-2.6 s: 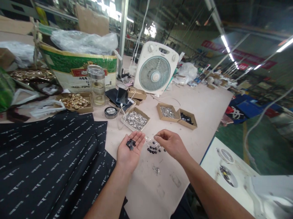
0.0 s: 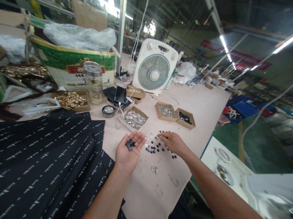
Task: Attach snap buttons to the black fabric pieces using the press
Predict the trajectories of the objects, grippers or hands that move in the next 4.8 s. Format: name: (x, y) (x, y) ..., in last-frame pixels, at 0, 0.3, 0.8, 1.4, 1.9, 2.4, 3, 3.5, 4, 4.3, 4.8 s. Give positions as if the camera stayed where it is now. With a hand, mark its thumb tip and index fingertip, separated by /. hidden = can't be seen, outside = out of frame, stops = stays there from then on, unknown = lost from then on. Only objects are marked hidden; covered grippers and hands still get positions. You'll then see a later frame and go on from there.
right hand: (160, 136)/(156, 137) (157, 142)/(156, 144) (156, 143)/(156, 144) (159, 136)/(156, 135) (154, 131)/(153, 131) (152, 132)/(151, 133) (153, 132)/(153, 133) (137, 145)/(132, 143) (135, 143)/(134, 142) (134, 144)/(134, 145) (157, 136)/(158, 139)

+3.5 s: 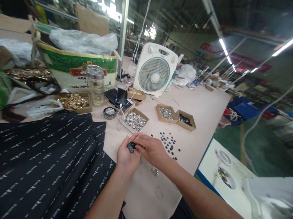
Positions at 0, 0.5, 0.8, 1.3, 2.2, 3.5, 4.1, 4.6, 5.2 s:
right hand: (137, 146)/(133, 145) (135, 144)/(134, 143) (135, 145)/(134, 146) (158, 137)/(158, 141) (151, 138)/(151, 139) (150, 137)/(149, 140) (147, 137)/(148, 139) (148, 136)/(149, 140) (151, 135)/(148, 133)

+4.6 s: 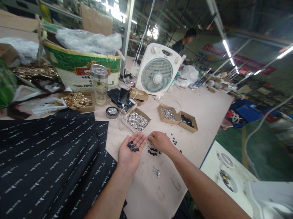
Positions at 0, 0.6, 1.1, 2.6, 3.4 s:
right hand: (151, 137)/(151, 141) (153, 135)/(150, 134) (149, 139)/(146, 139) (149, 137)/(147, 139) (149, 136)/(149, 140)

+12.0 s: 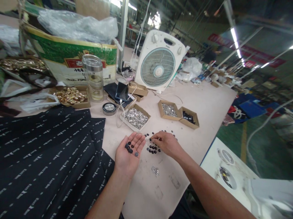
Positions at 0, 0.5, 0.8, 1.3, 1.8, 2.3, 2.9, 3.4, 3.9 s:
right hand: (154, 139)/(151, 140) (152, 141)/(152, 142) (153, 141)/(154, 143) (153, 140)/(154, 142) (142, 151)/(140, 152) (152, 138)/(151, 141) (148, 139)/(149, 140) (145, 140)/(144, 141) (133, 151)/(129, 151)

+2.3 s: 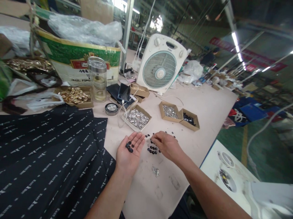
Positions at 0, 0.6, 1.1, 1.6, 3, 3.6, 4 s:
right hand: (154, 139)/(153, 141) (149, 139)/(150, 140) (147, 140)/(146, 141) (135, 151)/(131, 151) (151, 144)/(151, 147) (157, 142)/(153, 143) (189, 145)/(185, 143)

